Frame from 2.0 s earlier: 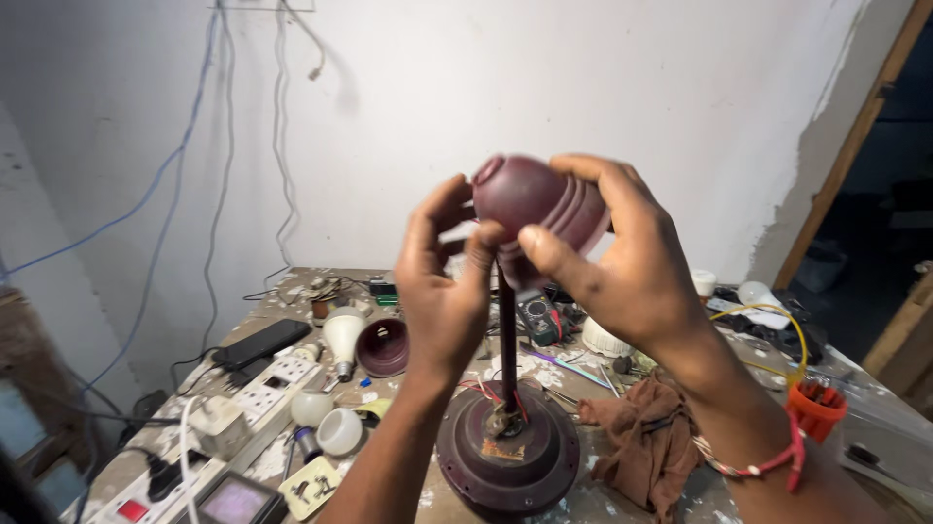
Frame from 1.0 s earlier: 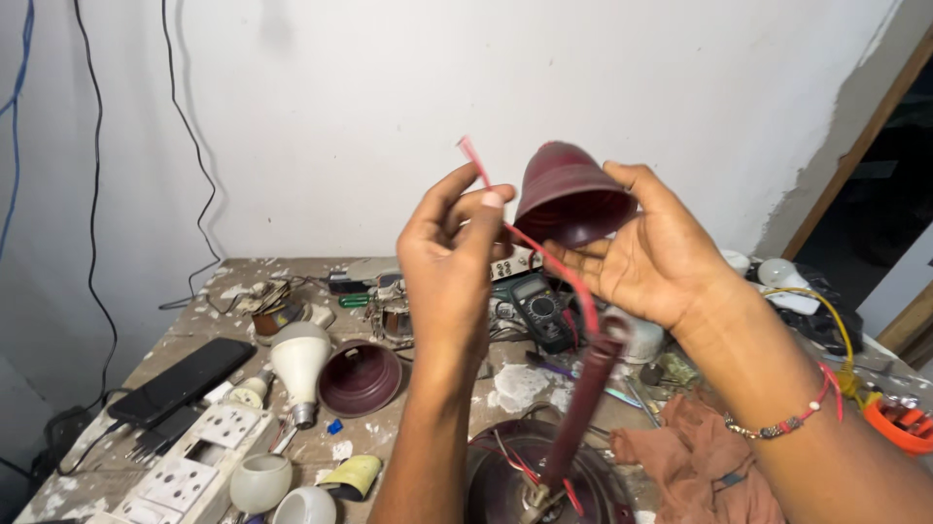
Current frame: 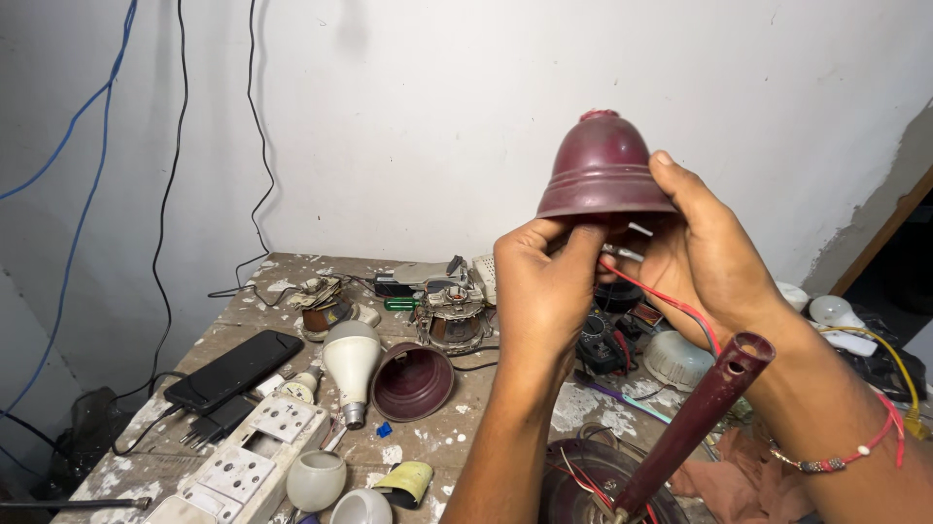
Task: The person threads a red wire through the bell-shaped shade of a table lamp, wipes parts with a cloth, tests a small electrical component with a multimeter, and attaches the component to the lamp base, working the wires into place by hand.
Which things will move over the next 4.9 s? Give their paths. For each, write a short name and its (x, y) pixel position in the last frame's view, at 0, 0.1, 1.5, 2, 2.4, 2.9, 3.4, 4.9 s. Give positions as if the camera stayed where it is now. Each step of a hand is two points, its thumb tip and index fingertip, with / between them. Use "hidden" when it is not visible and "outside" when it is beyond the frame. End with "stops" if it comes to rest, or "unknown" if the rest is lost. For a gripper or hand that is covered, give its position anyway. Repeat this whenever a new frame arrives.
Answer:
maroon bell-shaped shade: (604, 172) (611, 179) (575, 177) (588, 178) (575, 203) (522, 199) (545, 199) (600, 227)
red and black wire: (624, 277) (630, 275) (618, 260) (656, 247) (652, 238) (610, 225) (602, 251) (611, 274)
left hand: (600, 214)/(617, 216) (601, 216)/(620, 217) (543, 205)/(553, 195) (541, 205)/(577, 223) (549, 212)/(494, 158) (463, 180)/(508, 181) (461, 183)/(514, 177) (532, 192)/(545, 174)
right hand: (665, 163)/(614, 175) (671, 174)/(623, 179) (630, 276)/(623, 275) (664, 255)/(661, 260) (664, 254)/(670, 263) (644, 260)/(641, 263) (631, 271)/(636, 283) (726, 156)/(697, 162)

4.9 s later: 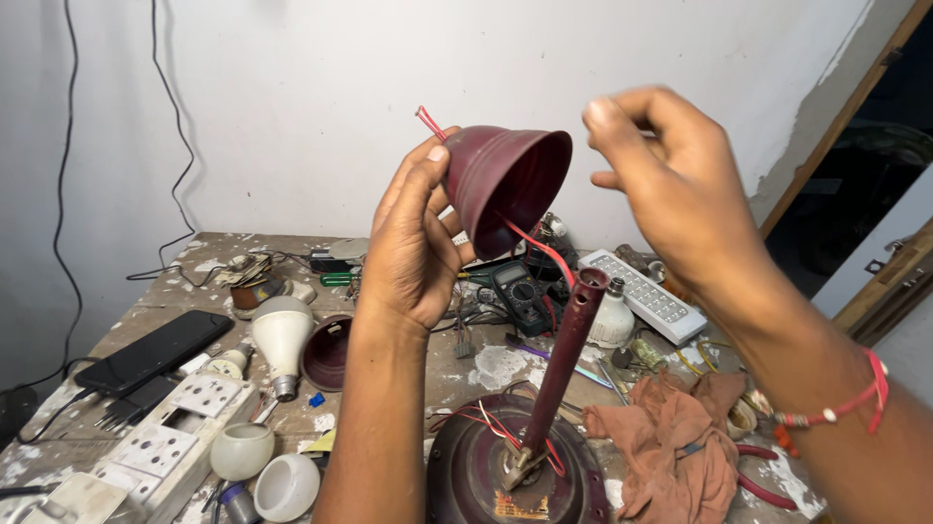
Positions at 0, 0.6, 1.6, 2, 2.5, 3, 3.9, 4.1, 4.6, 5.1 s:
maroon bell-shaped shade: (504, 186) (495, 191) (589, 240) (603, 257) (584, 259) (612, 302) (591, 282) (582, 281) (561, 274) (551, 250)
red and black wire: (516, 230) (427, 146) (467, 130) (501, 115) (482, 128) (508, 110) (498, 120) (493, 122) (473, 132) (451, 151)
left hand: (434, 153)/(455, 137) (421, 162)/(440, 157) (425, 159)/(427, 147) (531, 179)/(545, 175) (516, 162)/(518, 166) (530, 174)/(542, 176) (526, 182)/(542, 176) (547, 191)/(554, 179) (523, 183)/(535, 188) (486, 173)/(505, 171)
right hand: (597, 114)/(585, 122) (468, 200)/(529, 98) (604, 267)/(644, 196) (608, 325)/(671, 250) (564, 319)/(637, 233) (601, 372)/(656, 256) (570, 360)/(622, 216) (554, 361)/(609, 218) (575, 387)/(538, 286) (515, 364)/(502, 341)

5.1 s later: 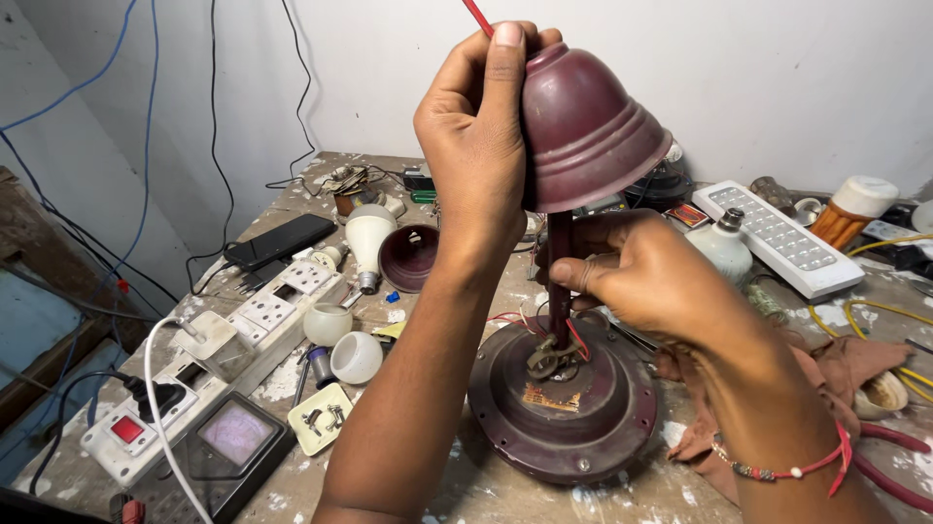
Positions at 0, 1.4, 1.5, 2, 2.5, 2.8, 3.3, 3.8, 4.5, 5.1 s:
maroon bell-shaped shade: (586, 131) (576, 160) (575, 158) (572, 159) (561, 159) (545, 162) (541, 172) (535, 165) (535, 161) (539, 172)
red and black wire: (478, 16) outside outside outside outside outside outside outside outside outside
round maroon lamp base with stem: (561, 389) (526, 355) stops
left hand: (506, 35)/(537, 36) (552, 34)/(562, 28) (553, 36)/(561, 26) (563, 56)/(557, 24) (579, 152)/(577, 79) (565, 161)/(567, 77) (557, 183)/(555, 82) (566, 191)/(532, 78) (523, 132)/(530, 58) (514, 94)/(529, 49)
right hand: (553, 268)/(547, 245) (578, 183)/(617, 92) (576, 184)/(619, 91) (572, 179)/(614, 88) (579, 173)/(609, 81) (547, 51)/(547, 28) (558, 41)/(552, 34) (546, 35)/(537, 29) (542, 163)/(552, 68) (552, 150)/(554, 81)

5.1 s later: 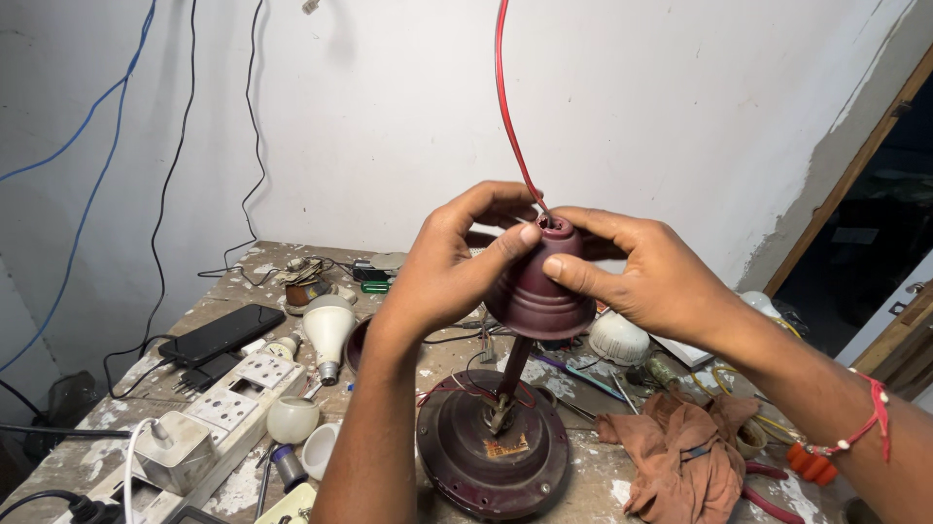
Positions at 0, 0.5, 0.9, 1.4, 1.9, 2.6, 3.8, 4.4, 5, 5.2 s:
maroon bell-shaped shade: (542, 281) (553, 278) (543, 282) (548, 270) (564, 266) (560, 279) (563, 282) stops
red and black wire: (501, 99) (500, 102) (500, 111) (523, 106) (563, 100) (673, 104) (680, 107) (662, 111) (678, 133) (674, 139)
left hand: (532, 230)/(536, 201) (529, 200)/(533, 192) (532, 209)/(536, 206) (545, 249)/(547, 217) (564, 250)/(566, 210) (563, 263)/(565, 220) (566, 270)/(562, 225) (557, 274)/(554, 229) (571, 288)/(551, 229) (571, 289)/(549, 230)
right hand: (555, 267)/(543, 219) (547, 307)/(551, 215) (544, 310)/(542, 219) (543, 305)/(555, 207) (568, 301)/(572, 208) (565, 306)/(578, 222) (548, 313)/(576, 227) (545, 313)/(570, 233) (560, 212)/(554, 213) (559, 212)/(555, 211)

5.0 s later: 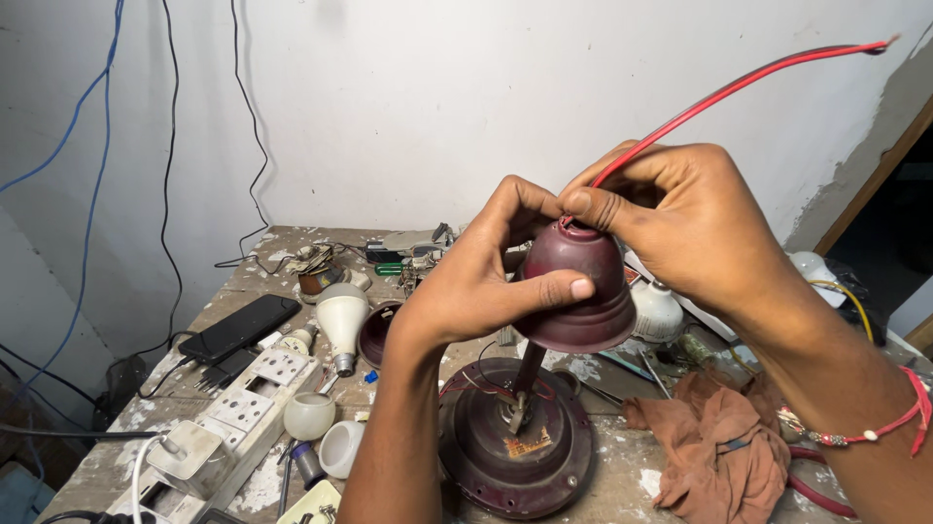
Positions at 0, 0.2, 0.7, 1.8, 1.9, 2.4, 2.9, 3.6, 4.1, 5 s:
maroon bell-shaped shade: (574, 287) (576, 288) (561, 304) (554, 322) (549, 327) (550, 336) (549, 328) (553, 326) (545, 344) (543, 375)
red and black wire: (717, 96) (713, 103) (700, 111) (584, 124) (533, 163) stops
left hand: (585, 291)/(561, 217) (585, 292)/(559, 219) (571, 313)/(558, 238) (555, 329)/(551, 255) (555, 317)/(553, 259) (552, 321)/(549, 275) (548, 316)/(548, 266) (552, 306)/(539, 262) (524, 350)/(512, 305) (501, 356)/(499, 335)
right hand: (570, 200)/(565, 199) (569, 200)/(565, 197) (575, 202)/(567, 198) (582, 247)/(569, 214) (585, 276)/(567, 232) (564, 333)/(550, 275) (553, 330)/(549, 273) (557, 320)/(551, 274) (552, 342)/(551, 289) (543, 372)/(534, 321)

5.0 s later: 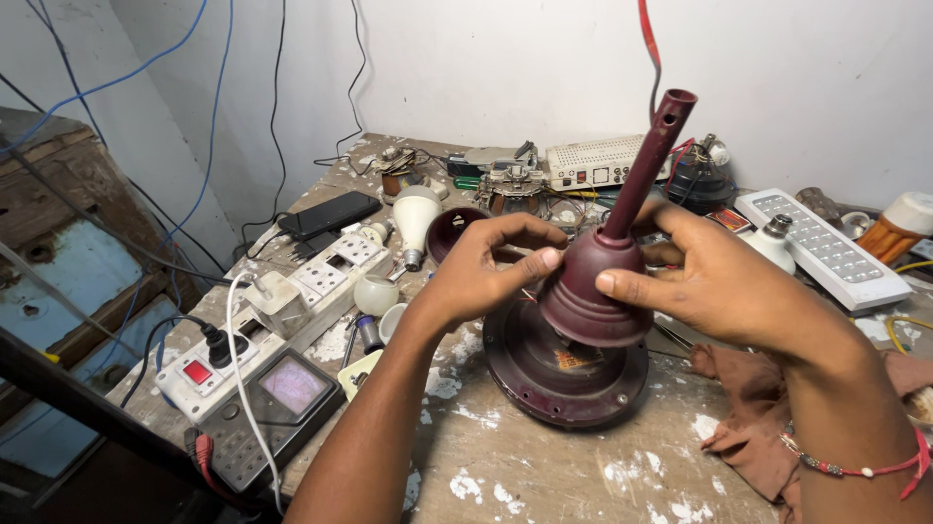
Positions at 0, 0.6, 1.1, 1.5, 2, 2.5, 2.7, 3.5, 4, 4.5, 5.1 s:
maroon bell-shaped shade: (599, 290) (585, 281) (600, 245) (604, 232) (600, 245) stops
small pale green capacitor with wires: (803, 311) (803, 311) (803, 311) (803, 311) (803, 311) (803, 311) (803, 311) (856, 282) (890, 351) (842, 359) (776, 388)
left hand: (556, 259)/(560, 243) (570, 280)/(560, 234) (574, 267)/(568, 209) (564, 267)/(562, 210) (535, 227)/(545, 211) (535, 271)/(542, 254) (535, 280)/(540, 263) (634, 331)/(635, 329) (893, 297)/(857, 300) (830, 346)/(819, 339) (788, 364)/(781, 358)
right hand: (598, 279)/(601, 232) (584, 270)/(592, 228) (609, 232)/(624, 188) (614, 224)/(628, 168) (774, 213)/(778, 174) (743, 406)/(744, 389) (802, 351)/(813, 347) (850, 310)/(887, 285) (892, 387)/(914, 337) (868, 367)/(853, 341) (842, 363)/(831, 350)

